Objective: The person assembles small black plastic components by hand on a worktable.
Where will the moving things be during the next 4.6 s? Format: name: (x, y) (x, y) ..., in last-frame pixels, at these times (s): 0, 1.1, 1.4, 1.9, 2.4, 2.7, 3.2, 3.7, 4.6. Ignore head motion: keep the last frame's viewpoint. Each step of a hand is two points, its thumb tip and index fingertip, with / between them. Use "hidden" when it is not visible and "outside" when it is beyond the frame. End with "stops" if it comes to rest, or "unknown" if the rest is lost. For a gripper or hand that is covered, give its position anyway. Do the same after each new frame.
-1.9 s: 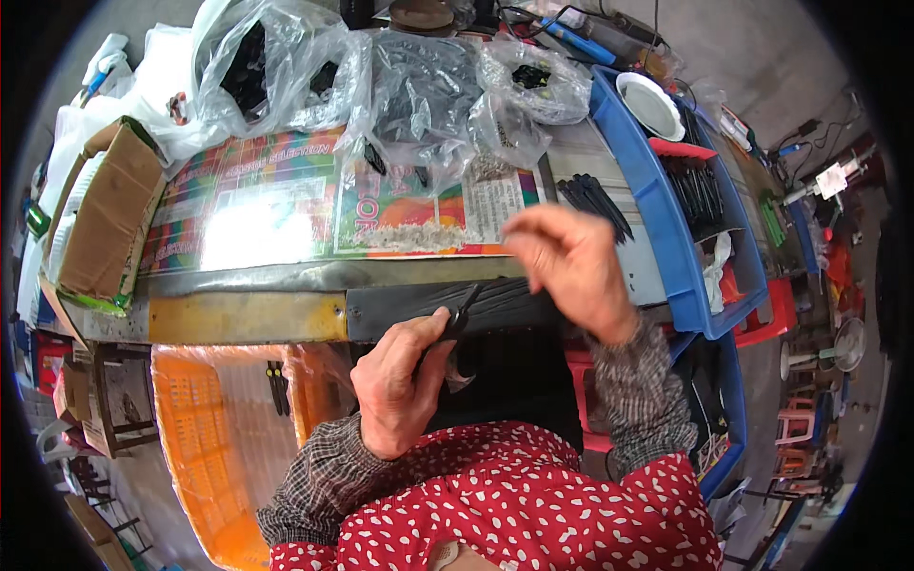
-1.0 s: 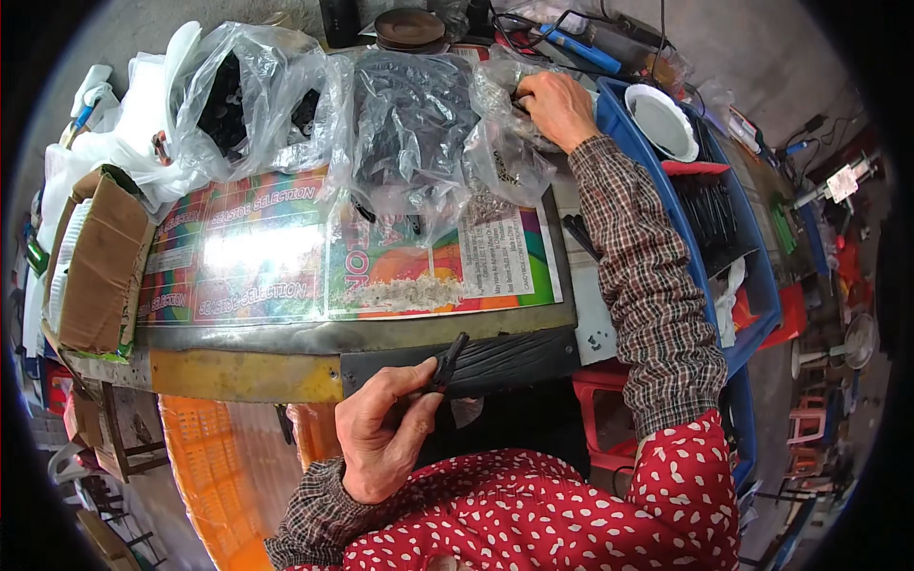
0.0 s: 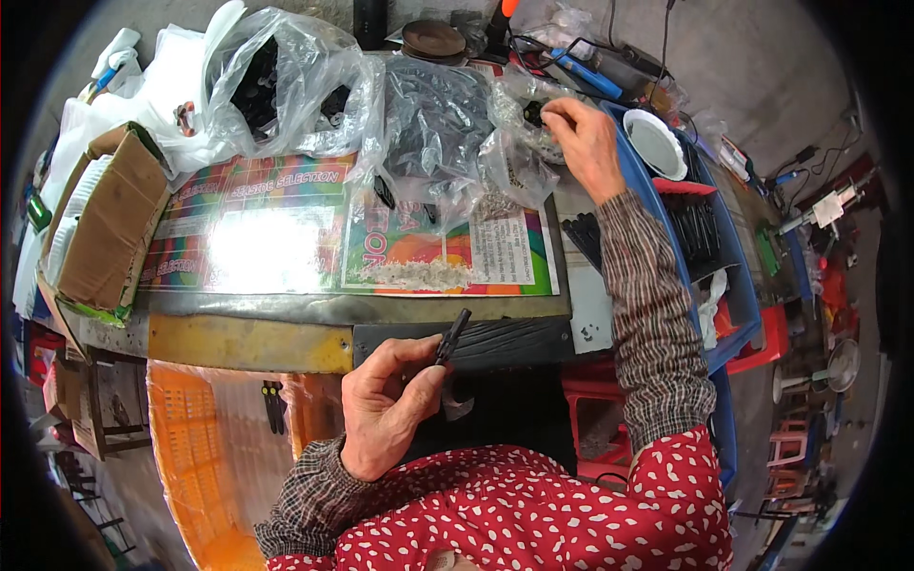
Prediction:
long black plastic clip body: (448, 341) (455, 347) (451, 339) (442, 343) (467, 361) (471, 368) (466, 397) (474, 381) (482, 365)
small black plastic cap: (544, 114) hidden hidden hidden hidden hidden (486, 389) (497, 384) (494, 370)
left hand: (433, 372)/(436, 346) (450, 367)/(454, 348) (440, 367)/(444, 345) (431, 375)/(439, 349) (455, 393)/(460, 365) (463, 401)/(467, 371) (456, 422)/(455, 395) (459, 405)/(463, 383) (469, 393)/(472, 369)
right hand: (546, 117)/(547, 115) (490, 349)/(487, 332) (479, 348)/(473, 338) (464, 371)/(465, 346) (483, 388)/(488, 364) (496, 391)/(497, 370) (496, 406)/(502, 375) (489, 403)/(497, 364) (479, 388)/(501, 354)

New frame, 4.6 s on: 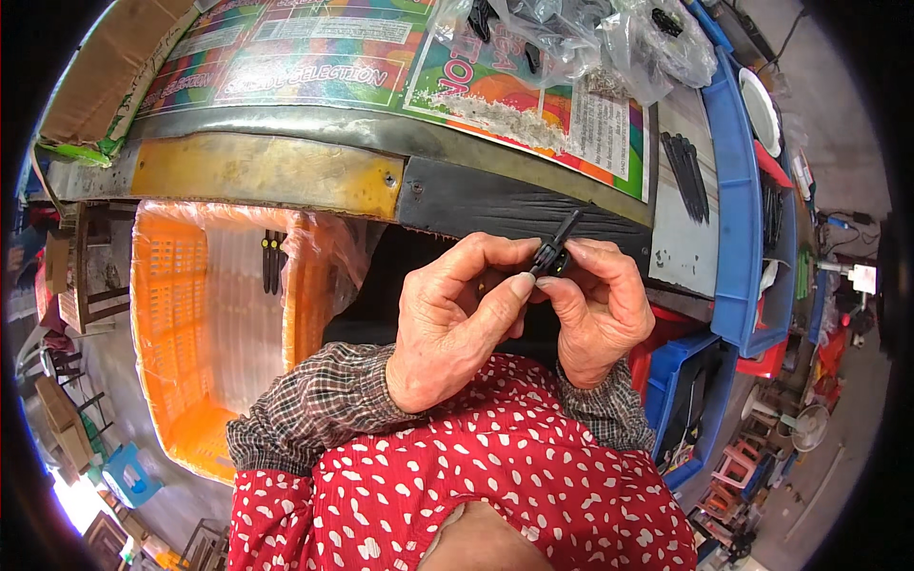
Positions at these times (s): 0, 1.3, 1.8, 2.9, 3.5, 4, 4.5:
left hand: (525, 283)/(533, 253) (517, 285)/(526, 251) (514, 288)/(524, 252) (512, 292)/(523, 252) (520, 310)/(534, 270) (515, 305)/(525, 262) (514, 306)/(528, 265)
right hand: (535, 280)/(573, 245) (529, 270)/(559, 247) (529, 274)/(558, 251) (530, 257)/(550, 260) (544, 281)/(584, 257) (516, 295)/(574, 261) (524, 289)/(564, 265)

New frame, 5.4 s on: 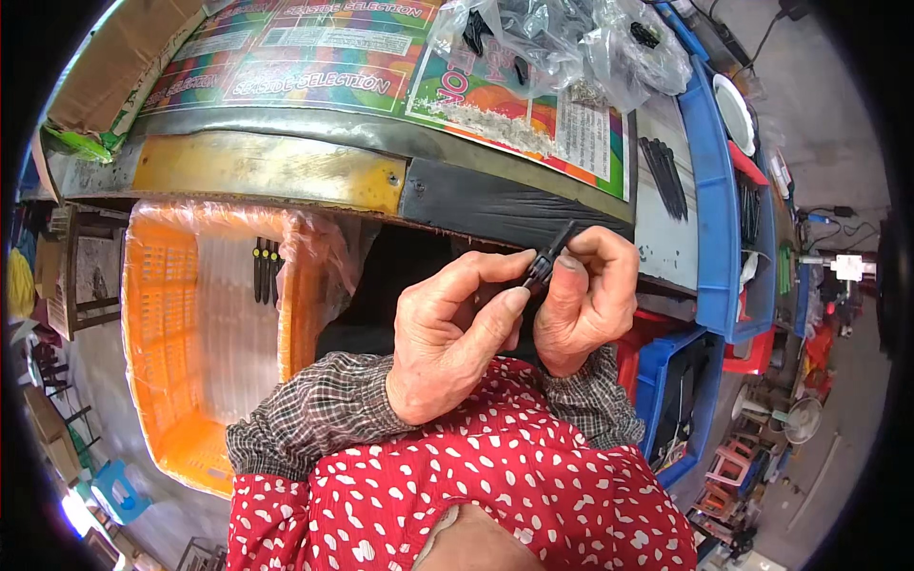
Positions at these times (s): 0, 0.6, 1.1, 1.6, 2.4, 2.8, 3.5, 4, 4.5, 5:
long black plastic clip body: (544, 263) (537, 251) (535, 248) (535, 254) (532, 246) (524, 245) (521, 252) (519, 245) (517, 243) (516, 238)
small black plastic cap: (547, 271) (542, 258) (539, 256) (540, 263) (536, 252) (526, 251) (521, 260) (522, 253) (520, 251) (517, 244)
left hand: (518, 300)/(530, 262) (511, 291)/(522, 253) (511, 288)/(520, 253) (511, 293)/(520, 256) (509, 287)/(520, 252) (500, 289)/(510, 254) (500, 287)/(510, 251) (495, 285)/(506, 250) (493, 280)/(503, 245) (492, 278)/(502, 242)
right hand: (550, 245)/(562, 250) (529, 260)/(556, 245) (522, 263)/(550, 251) (519, 278)/(541, 218) (528, 256)/(548, 189) (509, 260)/(537, 250) (528, 254)/(566, 195) (506, 263)/(532, 240) (503, 260)/(534, 248) (502, 251)/(527, 241)

